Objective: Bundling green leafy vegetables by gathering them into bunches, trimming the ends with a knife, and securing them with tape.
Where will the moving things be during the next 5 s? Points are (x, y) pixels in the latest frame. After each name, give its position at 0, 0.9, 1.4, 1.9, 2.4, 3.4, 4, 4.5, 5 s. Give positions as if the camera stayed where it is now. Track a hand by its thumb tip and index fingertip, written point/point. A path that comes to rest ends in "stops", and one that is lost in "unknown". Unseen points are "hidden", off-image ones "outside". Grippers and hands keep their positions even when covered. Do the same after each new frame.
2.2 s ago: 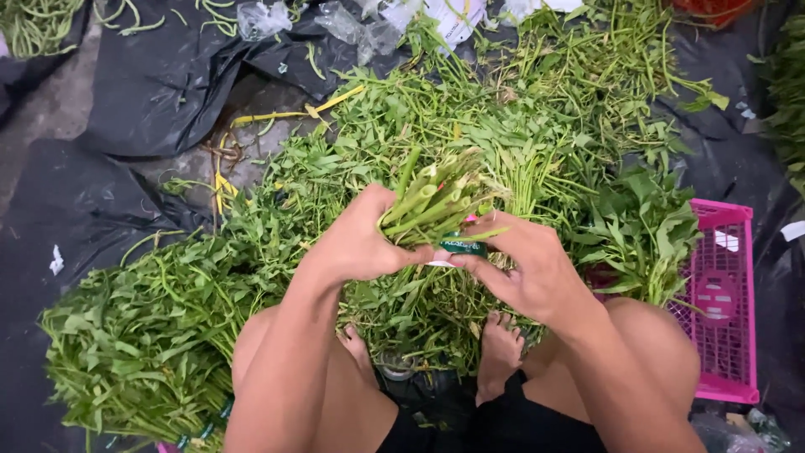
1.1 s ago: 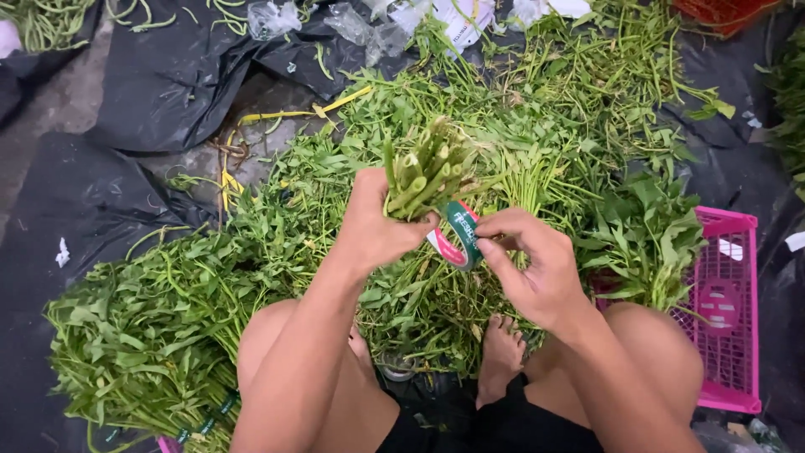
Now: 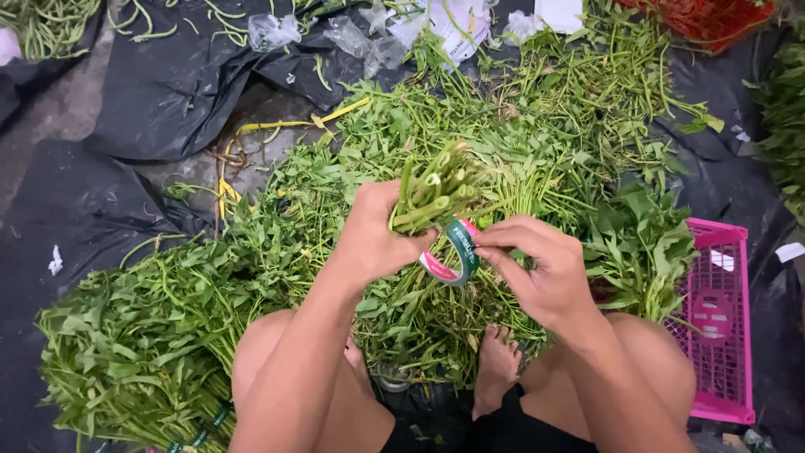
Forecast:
bunch of green leafy stems: (428, 199) (408, 182) (413, 184) (413, 188) (413, 191) (413, 188) (420, 190) (412, 189) (422, 209)
green printed tape roll: (449, 252) (428, 241) (432, 245) (430, 247) (428, 249) (450, 244) (449, 254) (448, 252) (459, 256)
left hand: (424, 229)/(430, 223) (411, 215)/(415, 211) (412, 219)/(411, 223) (414, 221)/(415, 223) (411, 222)/(415, 223) (418, 224)/(414, 227) (421, 230)/(427, 233) (417, 230)/(421, 230) (428, 231)/(430, 229)
right hand: (484, 246)/(475, 245) (495, 245)/(487, 245) (492, 264)/(489, 266) (486, 283)/(494, 297) (483, 287)/(482, 289) (459, 274)/(465, 240) (454, 284)/(464, 252) (523, 246)/(497, 267) (460, 279)/(473, 243)

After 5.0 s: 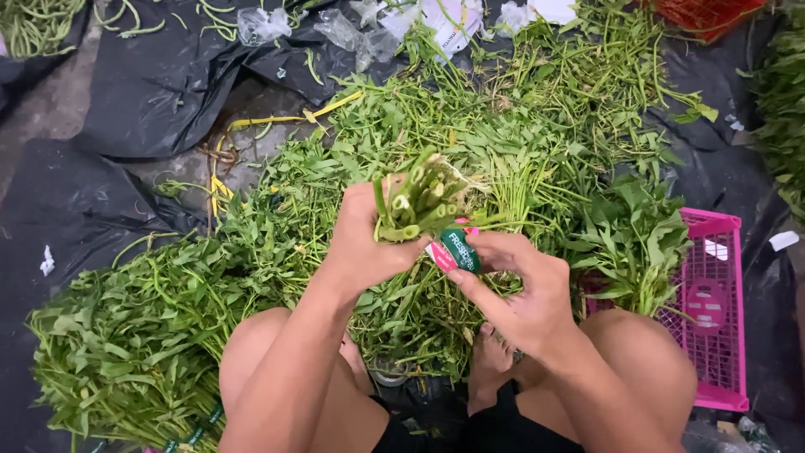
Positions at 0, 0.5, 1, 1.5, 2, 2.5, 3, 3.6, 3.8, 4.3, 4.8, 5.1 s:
bunch of green leafy stems: (415, 205) (403, 202) (402, 200) (397, 199) (406, 196) (409, 198) (415, 200) (415, 196) (412, 196) (411, 200) (416, 188) (420, 185)
left hand: (421, 227)/(423, 225) (412, 231)/(415, 229) (410, 226)/(404, 230) (411, 226)/(413, 217) (413, 217)/(419, 207) (421, 224)/(420, 217) (431, 224)/(420, 226) (427, 229)/(412, 231) (428, 226)/(407, 231) (425, 228)/(413, 230) (430, 222)/(431, 209) (431, 223)/(437, 202)
right hand: (454, 274)/(467, 238) (457, 279)/(469, 246) (452, 273)/(467, 250) (445, 275)/(465, 255) (456, 267)/(477, 248) (457, 268)/(464, 252) (453, 273)/(465, 262) (447, 273)/(463, 264) (444, 273)/(464, 268) (449, 274)/(458, 260) (448, 266)/(458, 254) (451, 262)/(464, 275)

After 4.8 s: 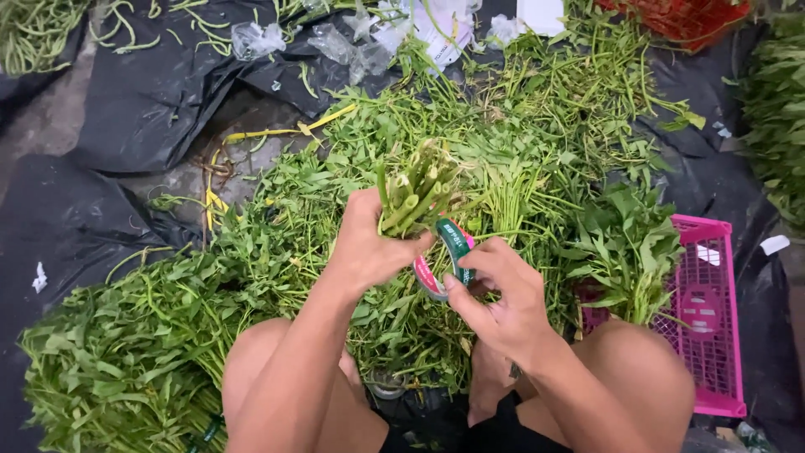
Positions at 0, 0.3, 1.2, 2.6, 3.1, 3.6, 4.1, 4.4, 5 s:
bunch of green leafy stems: (414, 199) (418, 196) (416, 193) (395, 375) (414, 316) (405, 319) (404, 307) (404, 306) (409, 301)
green printed tape roll: (444, 259) (447, 259) (442, 256) (451, 370) (450, 318) (441, 315) (439, 311) (441, 312) (447, 314)
left hand: (427, 232)/(428, 219) (429, 233)/(434, 212) (425, 231)/(430, 204) (449, 406)/(402, 359) (431, 341)/(416, 319) (426, 343)/(421, 322) (430, 336)/(424, 311) (429, 338)/(421, 311) (448, 338)/(421, 308)
right hand: (446, 275)/(456, 263) (449, 271)/(462, 284) (445, 273)/(453, 260) (460, 410)/(470, 398) (447, 333)/(454, 319) (434, 329)/(448, 305) (435, 322)/(442, 308) (436, 323)/(446, 318) (442, 322)/(449, 317)

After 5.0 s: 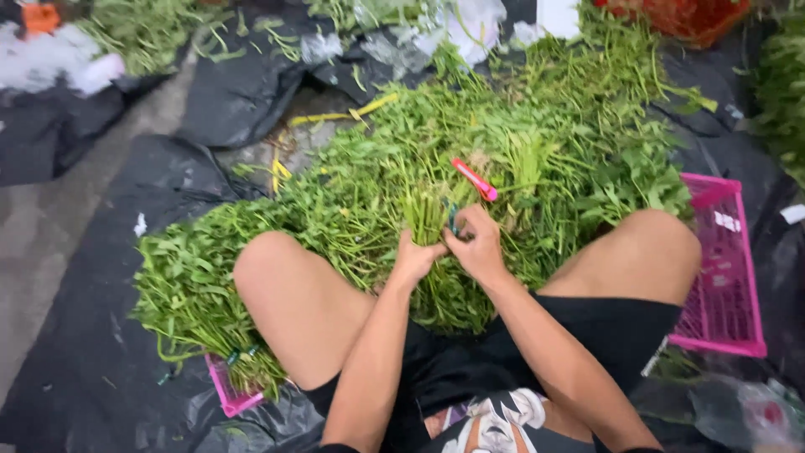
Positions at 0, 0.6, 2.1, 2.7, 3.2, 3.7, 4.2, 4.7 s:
green printed tape roll: (453, 220) (444, 229) (448, 238) (457, 233) (450, 228) stops
left hand: (455, 247)/(434, 231) (439, 249)/(425, 241) (443, 249)/(434, 246) (448, 250)/(437, 240) (445, 238)/(438, 237) (444, 238)/(436, 238) (444, 238)/(437, 238) (436, 237)/(435, 233)
right hand: (449, 229)/(454, 221) (437, 236)/(442, 223) (442, 247)/(443, 230) (448, 240)/(453, 231) (442, 233)/(446, 220) (442, 233)/(445, 221) (443, 233)/(451, 229) (444, 224)/(446, 219)

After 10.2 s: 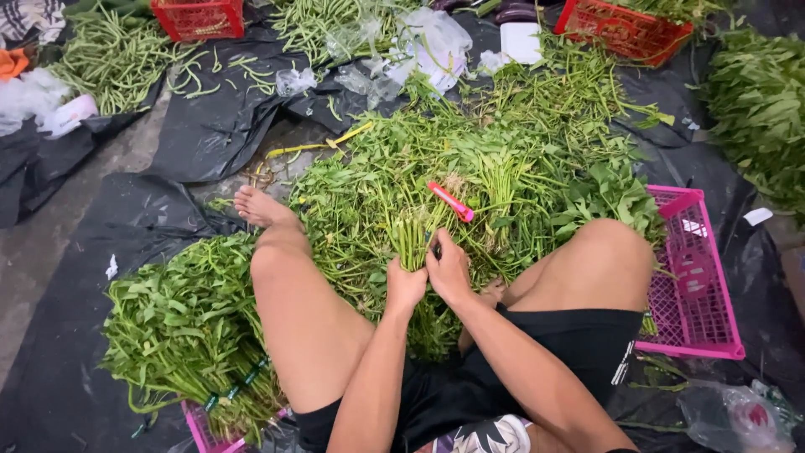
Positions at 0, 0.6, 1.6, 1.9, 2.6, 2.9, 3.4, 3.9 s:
bunch of green leafy stems: (410, 247) (412, 248) (413, 246) (385, 243) stops
green printed tape roll: (435, 247) (436, 247) (436, 242) (439, 219) (419, 238) (419, 238) (416, 239) (423, 242)
left hand: (426, 269)/(423, 263) (428, 268)/(424, 263) (434, 265)/(420, 258) (414, 244)/(408, 235) (415, 240)/(411, 238) (416, 241)/(412, 239) (412, 244)/(408, 241) (412, 248)/(408, 240)
right hand: (429, 251)/(431, 248) (429, 250)/(429, 242) (435, 236)/(431, 233) (435, 232)/(432, 231) (426, 246)/(420, 233) (424, 245)/(414, 237) (434, 244)/(419, 239) (432, 248)/(421, 243)

